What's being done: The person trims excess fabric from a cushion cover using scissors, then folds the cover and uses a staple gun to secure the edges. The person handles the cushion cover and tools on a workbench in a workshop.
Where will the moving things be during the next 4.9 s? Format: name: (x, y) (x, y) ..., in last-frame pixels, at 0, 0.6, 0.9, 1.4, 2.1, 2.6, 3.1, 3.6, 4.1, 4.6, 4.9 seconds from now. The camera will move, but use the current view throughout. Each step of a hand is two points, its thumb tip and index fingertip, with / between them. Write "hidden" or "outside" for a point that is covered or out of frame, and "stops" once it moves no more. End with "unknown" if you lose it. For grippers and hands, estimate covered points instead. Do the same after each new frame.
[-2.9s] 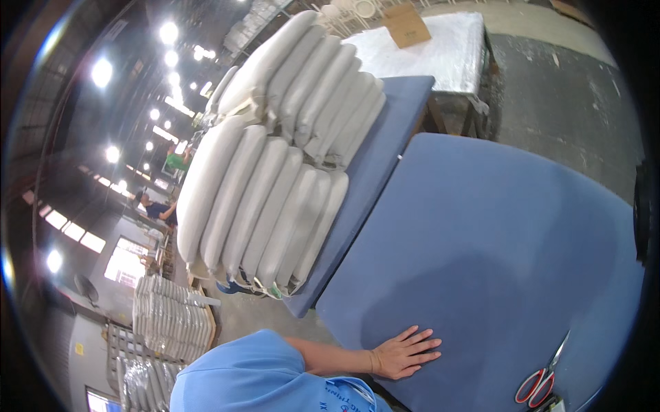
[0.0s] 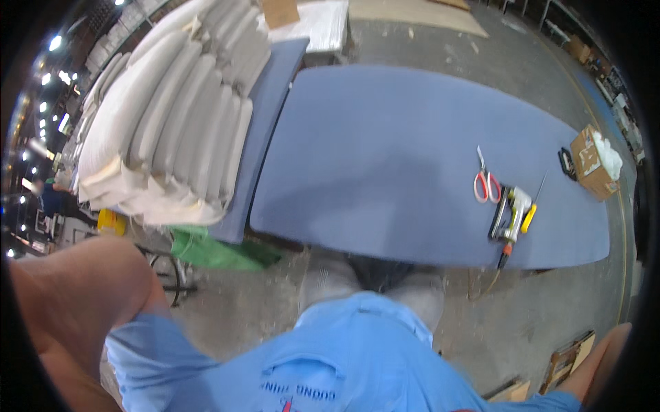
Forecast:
right hand: outside/(555, 388) (550, 395)/(553, 371) unknown

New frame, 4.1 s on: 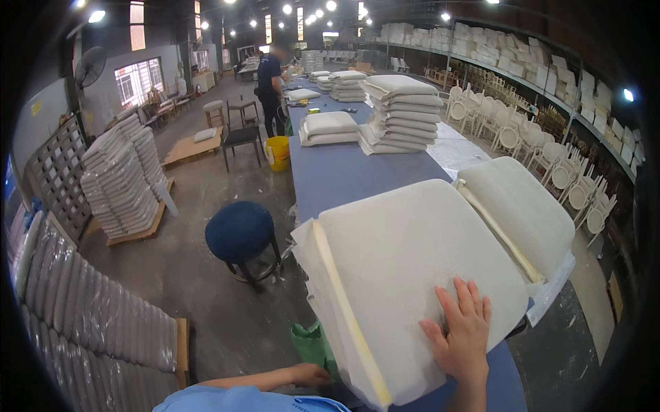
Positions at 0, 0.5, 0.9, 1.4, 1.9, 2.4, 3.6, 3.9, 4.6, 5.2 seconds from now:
bunch of metal staple strips: hidden (408, 227) (408, 227) hidden hidden hidden (415, 242) (415, 242) (413, 223) (397, 147)
left hand: (329, 382)/(330, 380) (288, 260)/(287, 268) (370, 237)/(372, 239) (415, 244)/(418, 245) (421, 240)/(425, 242) (418, 245)/(422, 248) (405, 260)/(408, 261) (407, 261)/(411, 262) (422, 218)/(421, 218) (392, 125)/(397, 126)
right hand: (427, 322)/(445, 291) (472, 314)/(483, 292) (461, 289)/(486, 284) (447, 285)/(477, 278) (448, 277)/(476, 277) (449, 282)/(477, 282) (459, 286)/(483, 289) (459, 286)/(483, 287) (457, 287)/(480, 280) (460, 270)/(477, 269)

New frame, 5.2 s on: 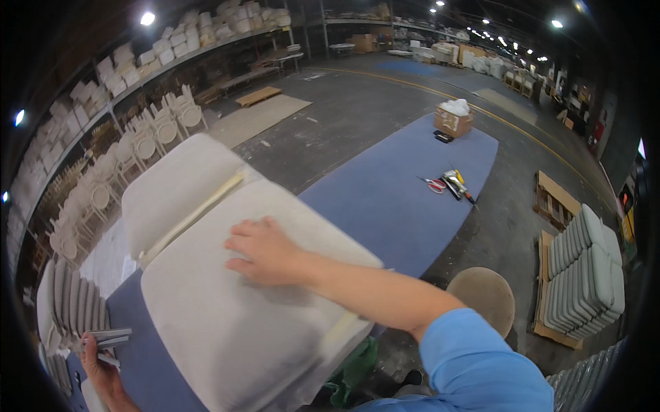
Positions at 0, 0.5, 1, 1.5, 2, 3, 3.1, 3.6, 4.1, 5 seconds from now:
silver pneumatic staple gun: (454, 183) (454, 183) (454, 183) (454, 183) (454, 183) (454, 183) (454, 183) (455, 184) (464, 204) (454, 207)
bunch of metal staple strips: (109, 338) (384, 374) (438, 314) (414, 286) (408, 239) (464, 165) stops
left hand: (87, 338)/(86, 331) (377, 359)/(365, 348) (442, 304)/(442, 307) (413, 273)/(409, 277) (413, 231)/(405, 236) (441, 235)/(442, 240) (440, 234)/(441, 239) (439, 220)/(440, 224) (468, 204)/(471, 206) (469, 216)/(458, 218)
right hand: (234, 267)/(230, 248) (427, 318)/(407, 318) (439, 317)/(427, 301) (417, 290)/(396, 275) (417, 240)/(395, 236) (465, 169)/(467, 161) (462, 181)/(464, 177) (456, 185)/(461, 179) (469, 194)/(464, 201) (462, 195)/(456, 200)

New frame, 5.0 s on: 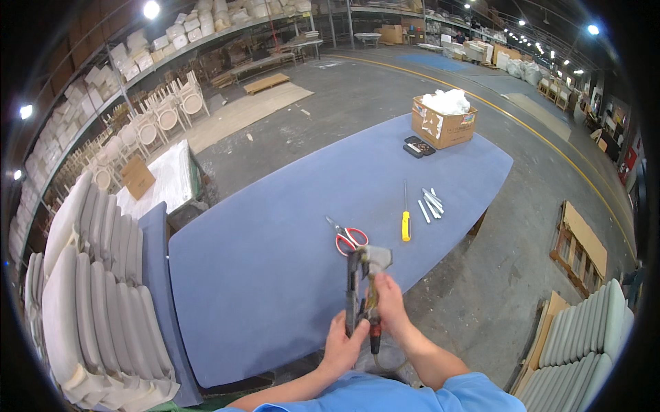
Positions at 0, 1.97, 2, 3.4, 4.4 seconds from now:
red and white handled scissors: (345, 236) (345, 236) (345, 236) (358, 224) (355, 227)
silver pneumatic staple gun: (366, 286) (385, 222) stops
bunch of metal staple strips: (430, 205) (432, 180) (431, 180) hidden (429, 192)
off-white fabric seat cushion: (62, 319) (62, 319) (62, 319) (62, 319) (101, 340)
left hand: (365, 323)/(355, 314) (324, 323)/(318, 307) (325, 323)/(319, 307) (121, 363)/(102, 377) (157, 328)/(153, 330)
right hand: (377, 274)/(367, 279) (429, 192)/(434, 180) (430, 190)/(434, 179) (345, 223)/(353, 213) (213, 288)/(190, 320)

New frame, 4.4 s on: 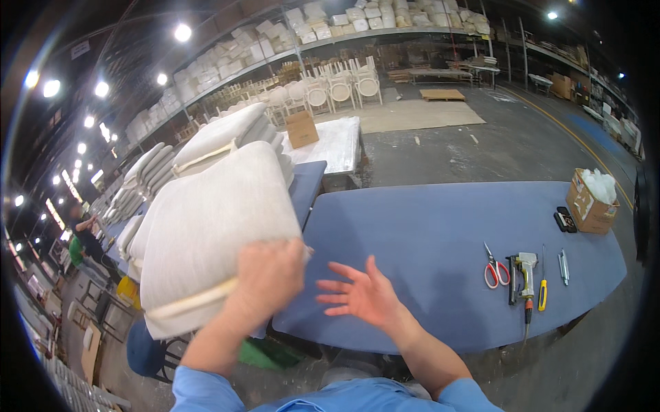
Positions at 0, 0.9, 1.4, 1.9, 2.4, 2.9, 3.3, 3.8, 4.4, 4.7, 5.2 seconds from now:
red and white handled scissors: (494, 267) (494, 267) (494, 267) (494, 267) (494, 267) (503, 262) (488, 271) (459, 318) (371, 363) (368, 359) (362, 351)
off-white fabric seat cushion: (214, 237) (398, 282) (395, 290) (382, 296) (392, 293) (401, 294) (381, 306) (373, 308) (368, 307) (366, 306) (353, 308)
left hand: (300, 259)/(295, 258) (433, 375)/(432, 372) (318, 286)/(324, 291) (305, 331)/(311, 327) (318, 340)/(318, 336) (325, 341)/(327, 336) (304, 358)/(305, 352) (320, 342)/(321, 341) (326, 337)/(330, 337) (329, 339)/(331, 340) (324, 345)/(323, 344)
right hand: (371, 253)/(327, 268) (473, 297)/(473, 296) (470, 293)/(467, 297) (464, 281)/(462, 285) (447, 318)/(465, 302) (497, 280)/(498, 273) (489, 280)/(488, 264) (452, 328)/(449, 311) (362, 370)/(365, 363) (361, 366)/(363, 363) (353, 355)/(359, 358)

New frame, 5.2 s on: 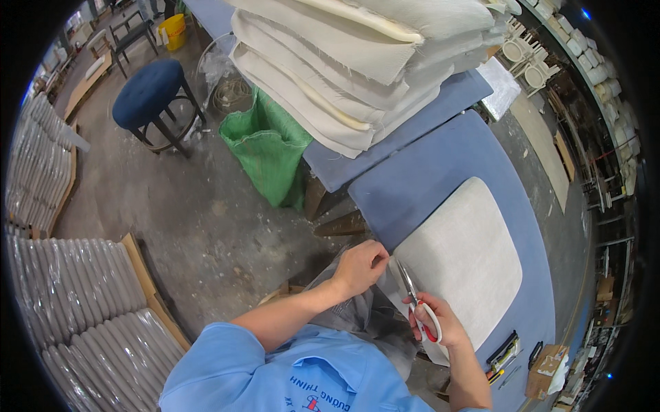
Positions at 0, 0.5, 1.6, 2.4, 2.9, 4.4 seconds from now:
red and white handled scissors: (417, 303) (426, 297) (428, 293) (405, 320) (397, 335) (382, 293)
off-white fabric seat cushion: (459, 266) (453, 261) (454, 263) (457, 266) (466, 279) (466, 276)
left hand: (386, 259)/(384, 257) (388, 263)/(386, 260) (387, 263)/(387, 261) (387, 250)/(388, 249) (372, 263)/(376, 265) (383, 252)/(381, 258)
right hand: (414, 306)/(404, 303) (420, 295)/(414, 302) (417, 291)/(423, 305) (410, 327)/(394, 326) (401, 341)/(387, 334) (381, 297)/(371, 294)

